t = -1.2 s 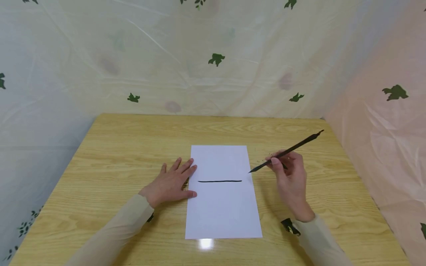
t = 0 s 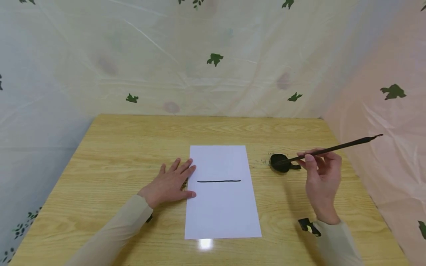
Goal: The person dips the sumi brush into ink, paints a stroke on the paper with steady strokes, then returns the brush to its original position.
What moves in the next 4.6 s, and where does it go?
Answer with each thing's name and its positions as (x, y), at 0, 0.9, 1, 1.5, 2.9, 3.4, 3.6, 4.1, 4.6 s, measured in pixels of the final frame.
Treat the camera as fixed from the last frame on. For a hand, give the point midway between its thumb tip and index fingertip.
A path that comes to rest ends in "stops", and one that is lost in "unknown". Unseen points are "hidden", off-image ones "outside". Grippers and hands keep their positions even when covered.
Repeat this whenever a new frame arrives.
black sumi brush: (328, 150) (332, 152) (329, 153) (316, 161) (296, 179) (291, 183) (290, 184) (292, 185) (296, 186)
right hand: (312, 152) (321, 149) (318, 150) (309, 156) (299, 177) (296, 179) (295, 181) (298, 182) (301, 185)

